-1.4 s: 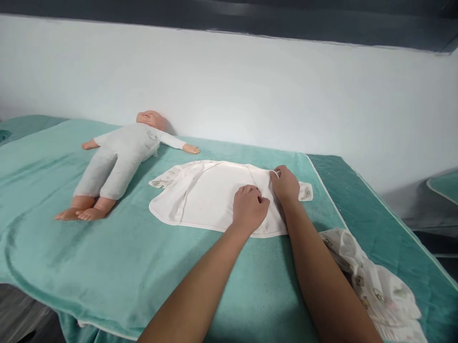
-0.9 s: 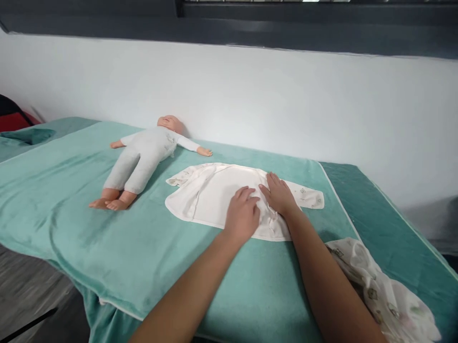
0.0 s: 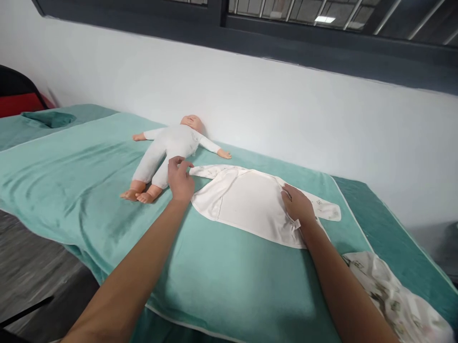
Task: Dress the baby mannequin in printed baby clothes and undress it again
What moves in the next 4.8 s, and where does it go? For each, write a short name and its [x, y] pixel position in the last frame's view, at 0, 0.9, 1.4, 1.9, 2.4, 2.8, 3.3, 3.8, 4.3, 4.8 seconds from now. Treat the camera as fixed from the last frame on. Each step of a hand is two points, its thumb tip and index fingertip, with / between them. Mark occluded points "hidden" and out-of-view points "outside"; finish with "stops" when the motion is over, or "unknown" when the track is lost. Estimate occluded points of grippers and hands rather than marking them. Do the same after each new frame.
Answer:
baby mannequin: [177, 141] [177, 141] [177, 141] [177, 141] [177, 141] [177, 141] [177, 141] [180, 142] [218, 153] [262, 192]
printed baby shirt: [247, 202] [247, 202] [266, 203] [254, 205] [255, 204] [254, 203] [245, 204] stops
left hand: [184, 173]/[193, 166] [218, 182]/[214, 188] [238, 208]/[245, 201] [204, 192]/[203, 192] [210, 197]/[212, 192] [220, 207]/[224, 204] [172, 171]/[174, 162] [164, 137]/[172, 149] [202, 152]/[211, 160] unknown
right hand: [284, 192]/[281, 186] [247, 183]/[248, 173] [247, 181]/[238, 177] [245, 177]/[247, 169] [240, 179]/[238, 176] [247, 185]/[255, 178] [241, 170]/[248, 164] [186, 122]/[189, 123] [225, 126]/[228, 133] [274, 163]/[288, 154]

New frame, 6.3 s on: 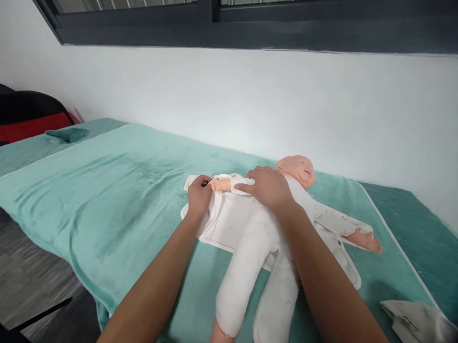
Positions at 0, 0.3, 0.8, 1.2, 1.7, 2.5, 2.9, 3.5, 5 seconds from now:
baby mannequin: [270, 217] [271, 219] [262, 218] [272, 211] [267, 202] [264, 203] [264, 208] [264, 208] [258, 195]
printed baby shirt: [230, 219] [230, 219] [228, 217] [227, 212] [231, 201] [243, 194] [241, 200] [242, 198] [241, 183]
left hand: [213, 185]/[214, 183] [211, 178]/[210, 181] [234, 184]/[234, 187] [233, 183]/[234, 187] [249, 180]/[245, 173] [252, 234]/[247, 222] [221, 214]/[223, 209] [203, 188]/[195, 173] [311, 200]/[317, 198]
right hand: [237, 183]/[246, 184] [240, 184]/[248, 183] [241, 179]/[241, 179] [308, 192]/[309, 196] [293, 194]/[299, 185] [285, 194]/[286, 184] [288, 193]/[284, 187] [273, 178]/[264, 171] [349, 202]/[342, 199]

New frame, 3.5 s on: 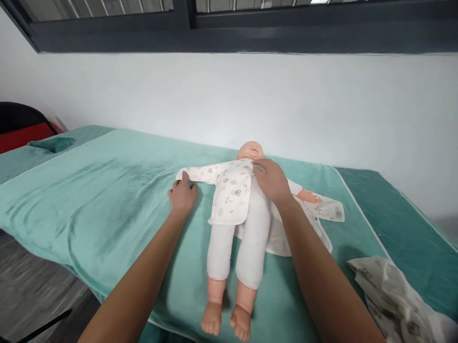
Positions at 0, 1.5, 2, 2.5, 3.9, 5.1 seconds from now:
baby mannequin: [250, 195] [245, 186] [241, 186] [243, 185] [247, 198] [242, 187]
printed baby shirt: [233, 191] [235, 178] hidden hidden [257, 188] [244, 180]
left hand: [194, 185]/[186, 171] [291, 186]/[297, 184] [282, 182]/[285, 182] [284, 185]/[284, 174] [247, 163]/[250, 155] [230, 185]/[228, 171]
right hand: [256, 169]/[249, 164] [322, 185]/[317, 183] unknown

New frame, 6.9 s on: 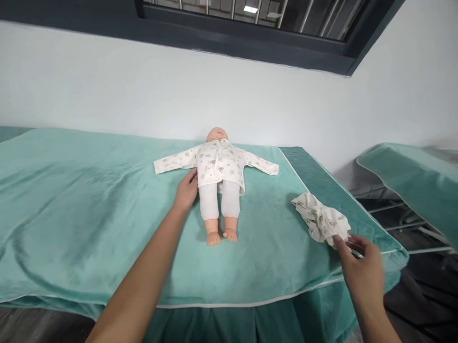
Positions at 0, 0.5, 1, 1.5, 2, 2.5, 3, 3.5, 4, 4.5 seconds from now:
printed baby pants: [322, 219] [270, 191] [224, 196] [202, 221] [221, 219] [236, 219] [216, 230] [207, 217] [214, 222] [225, 216]
left hand: [201, 176]/[202, 168] [204, 188]/[204, 174] [219, 179]/[207, 162] [218, 158]/[182, 84] [164, 131]/[169, 143] [218, 176]/[206, 186] [222, 190]/[223, 191] [216, 166]/[230, 159] [211, 191]/[218, 167] [223, 207]/[230, 181]

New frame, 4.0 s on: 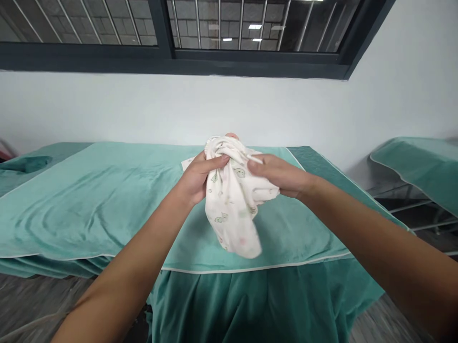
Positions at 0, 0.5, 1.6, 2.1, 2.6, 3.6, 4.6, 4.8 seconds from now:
printed baby pants: [235, 192] [242, 193] [244, 225] [239, 197] [232, 192] [233, 192] [236, 187] [237, 188]
left hand: [237, 158]/[238, 151] [242, 172]/[245, 164] [254, 202]/[257, 199] [251, 173]/[246, 171] [240, 167]/[235, 165] [235, 165]/[231, 166] [231, 163]/[233, 165] [234, 166]/[234, 169]
right hand: [243, 162]/[233, 172] [251, 139]/[241, 145] [260, 201]/[253, 197] [259, 174]/[255, 173] [249, 170]/[251, 169] [232, 178]/[232, 180] [235, 176]/[229, 170] [231, 176]/[228, 170]

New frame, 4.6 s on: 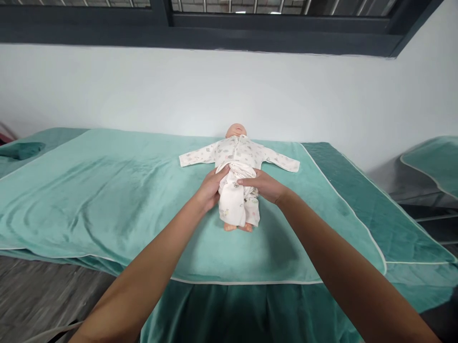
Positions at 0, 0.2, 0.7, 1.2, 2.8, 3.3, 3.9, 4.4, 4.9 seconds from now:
printed baby pants: [237, 195] [238, 197] [241, 216] [239, 227] [226, 205] [226, 210] [227, 211] [229, 203] [228, 204]
left hand: [234, 165]/[236, 165] [236, 169]/[237, 171] [233, 209]/[234, 208] [224, 228]/[224, 232] [216, 170]/[215, 178] [215, 218]/[217, 216] [214, 194]/[210, 195] [207, 180]/[208, 183] [213, 200]/[213, 209]
right hand: [237, 181]/[231, 172] [233, 180]/[229, 172] [234, 197]/[237, 198] [236, 209]/[235, 206] [232, 202]/[226, 196] [229, 196]/[224, 188] [231, 209]/[231, 203] [232, 188]/[233, 193] [230, 187]/[231, 191]

